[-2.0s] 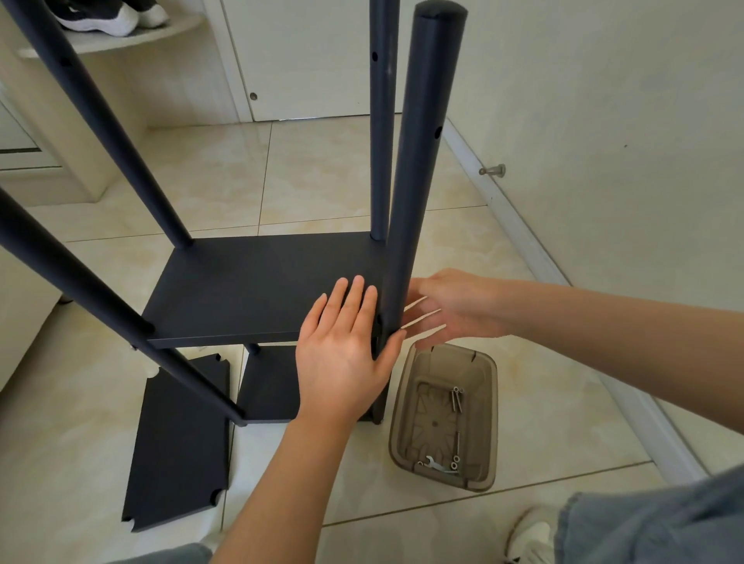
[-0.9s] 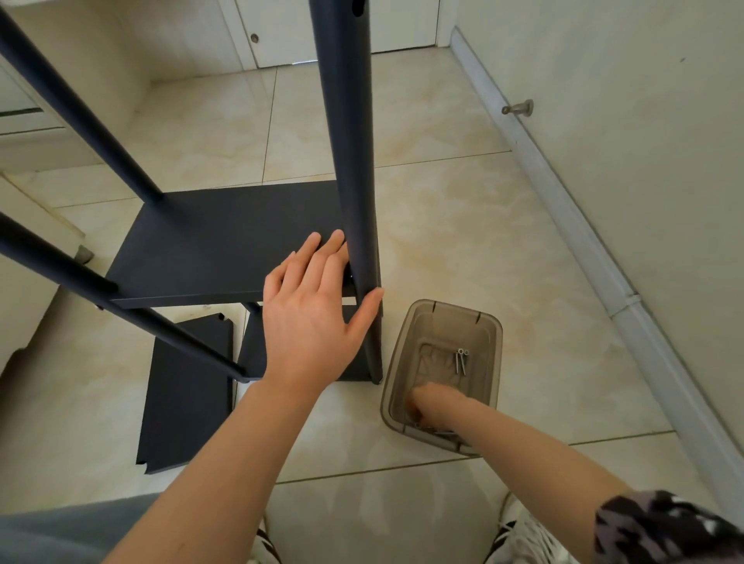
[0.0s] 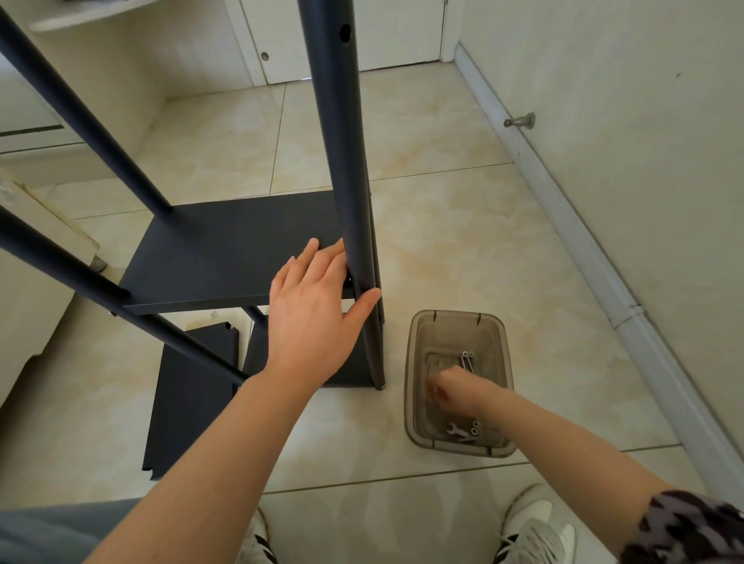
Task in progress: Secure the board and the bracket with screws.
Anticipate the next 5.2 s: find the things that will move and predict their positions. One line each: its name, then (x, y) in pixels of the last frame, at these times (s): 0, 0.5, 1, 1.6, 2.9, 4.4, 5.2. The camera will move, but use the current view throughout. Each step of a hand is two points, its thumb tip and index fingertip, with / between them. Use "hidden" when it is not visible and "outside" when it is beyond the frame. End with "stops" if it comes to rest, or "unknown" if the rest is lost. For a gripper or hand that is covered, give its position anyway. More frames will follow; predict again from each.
black four-legged shelf rack: (238, 250) (236, 249) (182, 233) (121, 244) (132, 313) (139, 337) (138, 369)
small silver nut: hidden (402, 307) hidden hidden (169, 299) (154, 320) (166, 389)
left hand: (375, 284)/(354, 258) (372, 275)/(353, 252) (317, 213)/(297, 199) (213, 169)/(197, 158) (110, 355)/(106, 335) (116, 358)/(135, 314) (131, 444)/(142, 385)
right hand: (440, 397)/(433, 396) (401, 305)/(400, 299) (357, 243)/(351, 244) (273, 201)/(266, 219) (171, 297)/(161, 301) (152, 320)/(148, 320) (167, 397)/(157, 393)

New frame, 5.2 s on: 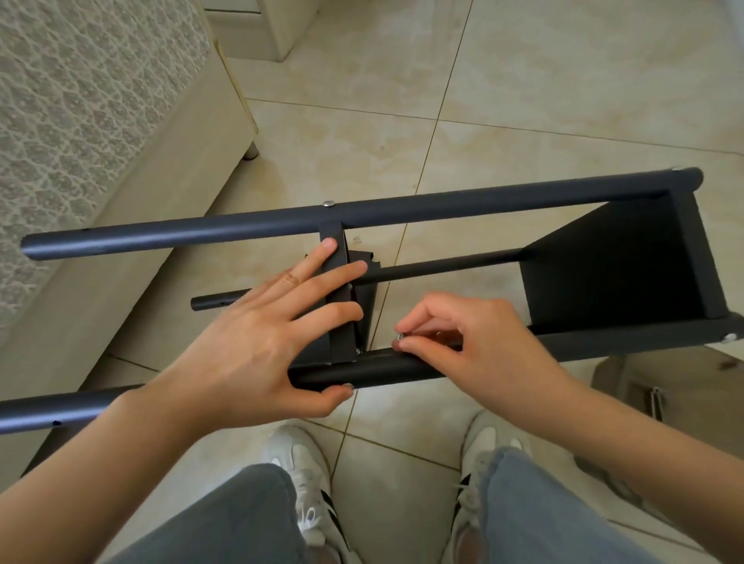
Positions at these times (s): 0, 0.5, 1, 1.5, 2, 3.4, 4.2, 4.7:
black four-legged shelf rack: (339, 291) (339, 329) (337, 326) stops
left hand: (352, 388)/(361, 318) (349, 426)/(360, 349) (348, 418)/(358, 323) (347, 418)/(356, 333) stops
right hand: (395, 346)/(389, 339) (362, 355)/(352, 353) (347, 371)/(345, 377) (341, 373)/(343, 382) (340, 375)/(343, 385) (342, 375)/(338, 382) (341, 377)/(341, 381) (338, 368)/(344, 378)

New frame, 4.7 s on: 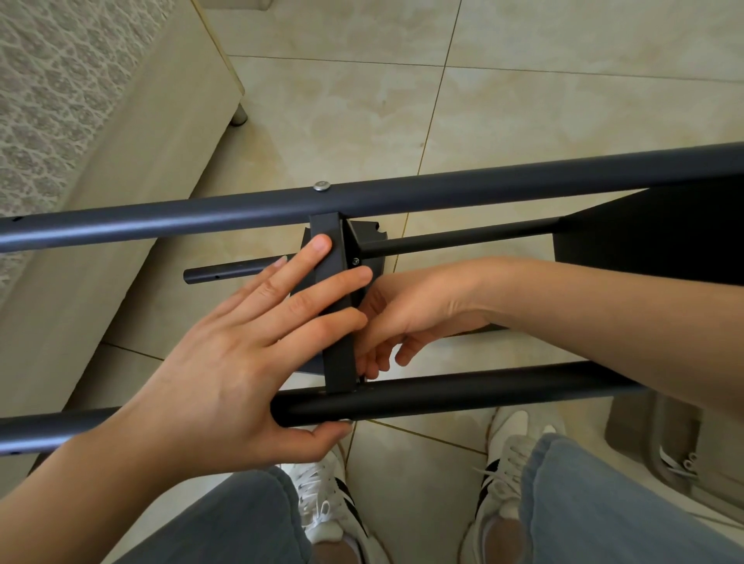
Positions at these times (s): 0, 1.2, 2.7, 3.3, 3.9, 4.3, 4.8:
black four-legged shelf rack: (336, 306) (336, 306) (335, 299) (331, 284) (330, 247) stops
left hand: (353, 416)/(359, 322) (351, 417)/(361, 320) (347, 406)/(359, 316) (338, 347)/(353, 251) (340, 288)/(355, 201) (244, 302)/(249, 265) (197, 283)/(227, 287)
right hand: (344, 357)/(352, 370) (346, 365)/(344, 368) (348, 361)/(339, 363) (348, 309)/(351, 326) (360, 279)/(347, 284) (390, 271)/(372, 259) (399, 269)/(386, 257)

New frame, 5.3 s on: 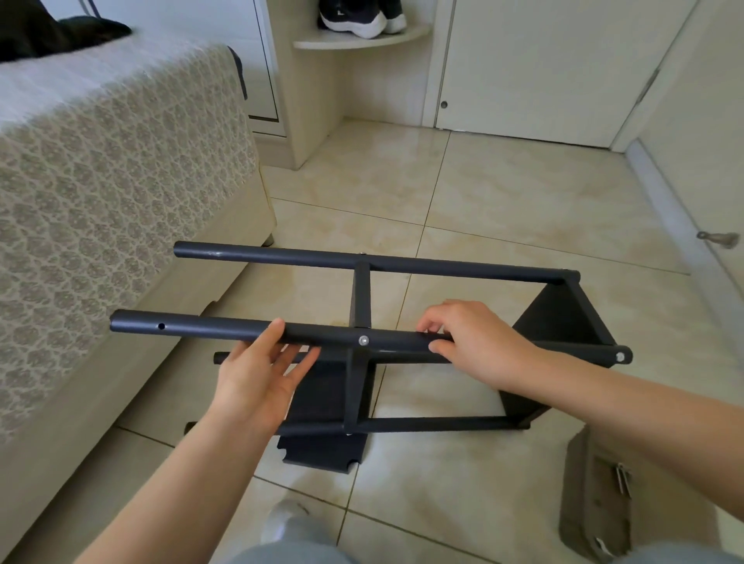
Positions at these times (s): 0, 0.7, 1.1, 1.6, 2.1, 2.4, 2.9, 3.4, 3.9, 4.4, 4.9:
black four-legged shelf rack: (362, 326) (369, 260) (459, 251) (521, 283) (470, 282) (471, 284) (509, 296) (511, 291) (513, 296) (514, 302) (531, 302)
left hand: (282, 327)/(278, 324) (355, 152)/(344, 145) (498, 142)/(486, 131) (678, 227)/(641, 193) (733, 338)/(723, 309) (694, 334)/(689, 310) (427, 286)/(407, 289) (430, 280)/(421, 250) (431, 294)/(426, 270) (430, 296)/(420, 274) (347, 355)/(340, 340)
right hand: (430, 341)/(413, 330) (454, 319)/(451, 300) (491, 358)/(495, 338) (545, 393)/(562, 376) (599, 424)/(600, 393) (620, 433)/(613, 399) (671, 380)/(686, 346) (681, 358)/(685, 332) (686, 350)/(695, 323) (679, 366)/(687, 355) (512, 428)/(518, 413)

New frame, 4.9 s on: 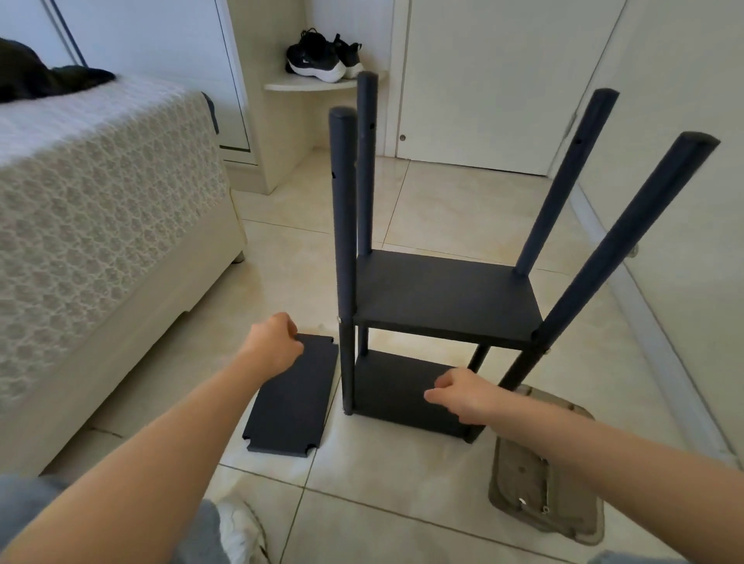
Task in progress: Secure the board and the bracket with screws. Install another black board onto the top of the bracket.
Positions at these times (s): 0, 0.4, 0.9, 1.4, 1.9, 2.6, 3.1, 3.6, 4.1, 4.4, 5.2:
black board with notched corners: (293, 395) (293, 395) (292, 391) (289, 393) (285, 395) (254, 363) (284, 372) (346, 318) (409, 281) (458, 181) (490, 75)
left hand: (296, 344)/(291, 333) (266, 428)/(263, 422) (264, 434)/(248, 417) (258, 426)/(241, 413) (255, 429)/(238, 427) (221, 384)/(216, 392) (156, 310)/(180, 327) (175, 287)/(200, 297) (195, 266)/(231, 268) (201, 162)/(240, 175) (338, 56)/(343, 73)
right hand: (424, 391)/(434, 384) (332, 418)/(336, 422) (309, 439)/(319, 439) (302, 432)/(311, 429) (301, 436)/(311, 433) (281, 381)/(271, 385) (371, 365)/(354, 368) (529, 331)/(491, 370) (605, 354)/(557, 316) outside/(673, 224) (679, 65)/(654, 85)

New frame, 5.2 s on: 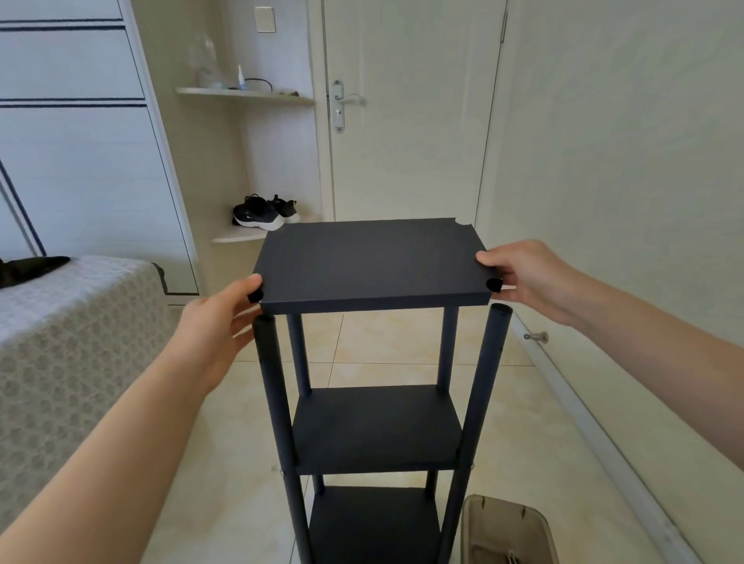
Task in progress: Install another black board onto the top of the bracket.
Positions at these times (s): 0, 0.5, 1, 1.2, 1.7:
black board with notched corners: (372, 263) (383, 284) (375, 291) stops
left hand: (258, 278)/(264, 283) (276, 293)/(282, 295) (273, 303)/(282, 303) (276, 295)/(281, 298) (281, 282)/(289, 288)
right hand: (477, 259)/(471, 267) (483, 282)/(471, 287) (482, 289)/(464, 287) (480, 286)/(463, 283) (474, 279)/(467, 287)

